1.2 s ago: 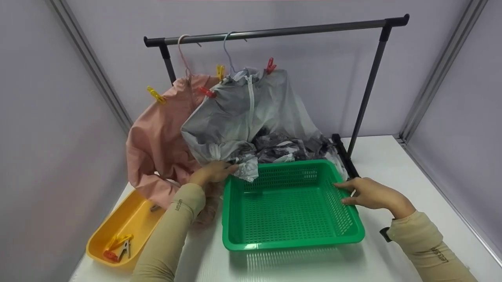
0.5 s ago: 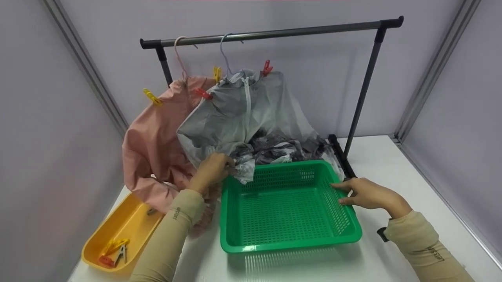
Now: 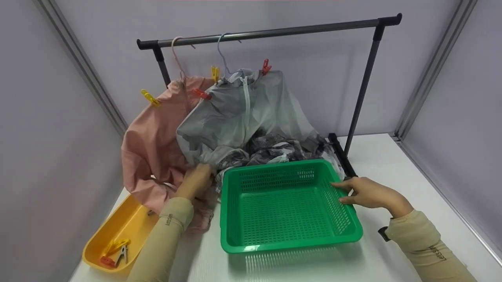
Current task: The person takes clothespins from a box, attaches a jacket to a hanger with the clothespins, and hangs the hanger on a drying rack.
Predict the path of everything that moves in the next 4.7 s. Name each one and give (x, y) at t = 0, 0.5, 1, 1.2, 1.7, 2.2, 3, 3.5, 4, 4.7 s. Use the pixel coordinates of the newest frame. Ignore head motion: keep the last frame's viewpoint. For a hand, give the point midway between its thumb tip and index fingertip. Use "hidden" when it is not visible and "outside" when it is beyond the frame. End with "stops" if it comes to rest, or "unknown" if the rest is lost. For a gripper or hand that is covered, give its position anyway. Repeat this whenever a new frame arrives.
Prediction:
green plastic basket: (289, 206) (289, 206) (289, 207) (290, 207) (290, 207) (290, 208) (290, 208) (290, 208) (289, 208) (298, 214)
left hand: (211, 177) (224, 171) (272, 166) (279, 167) (285, 170) (275, 170) (236, 173) (219, 187) (221, 197) (226, 203)
right hand: (333, 194) (333, 194) (334, 194) (333, 194) (333, 194) (333, 195) (334, 190) (335, 191) (335, 190) (344, 194)

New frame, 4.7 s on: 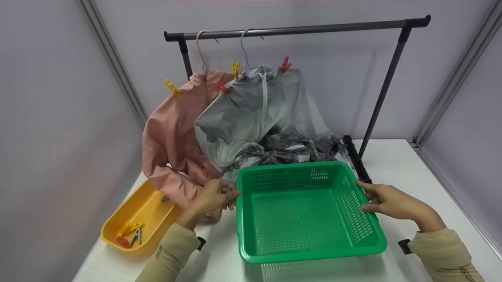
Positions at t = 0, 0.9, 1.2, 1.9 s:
green plastic basket: (308, 211) (323, 204) (328, 203) hidden
left hand: (238, 196) (255, 186) (259, 183) unknown
right hand: (356, 195) (371, 193) (376, 192) unknown

